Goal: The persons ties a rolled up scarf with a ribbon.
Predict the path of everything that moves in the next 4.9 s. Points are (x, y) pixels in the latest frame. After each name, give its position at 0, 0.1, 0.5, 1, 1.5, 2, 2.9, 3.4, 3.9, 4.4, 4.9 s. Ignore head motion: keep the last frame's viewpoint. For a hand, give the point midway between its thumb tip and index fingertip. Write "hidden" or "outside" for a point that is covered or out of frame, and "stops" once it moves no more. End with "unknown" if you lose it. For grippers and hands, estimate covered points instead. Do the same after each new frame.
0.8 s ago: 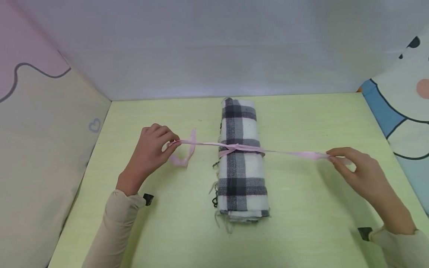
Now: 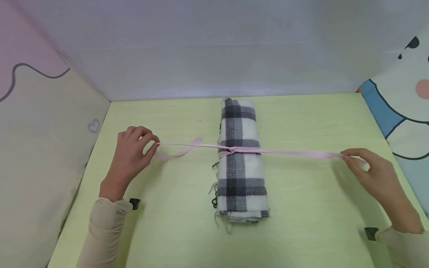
left hand: (156, 145) (151, 144) (137, 147) (124, 151) (128, 160) (148, 150) (208, 150) (212, 156) (214, 156) (208, 149) (202, 150)
right hand: (342, 156) (344, 156) (346, 158) (345, 159) (341, 162) (330, 160) (281, 154) (267, 158) (268, 160) (273, 155) (278, 155)

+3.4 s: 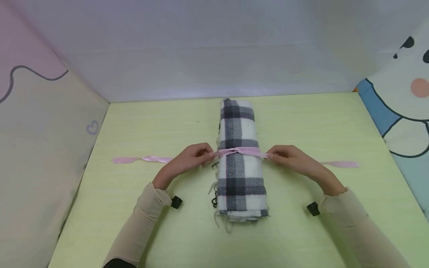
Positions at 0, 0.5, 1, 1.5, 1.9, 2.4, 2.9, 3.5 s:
left hand: (212, 156) (214, 156) (207, 150) (202, 150) (200, 150) (197, 149) (194, 150) unknown
right hand: (266, 158) (267, 159) (272, 154) (277, 155) (280, 156) (284, 156) (284, 155) unknown

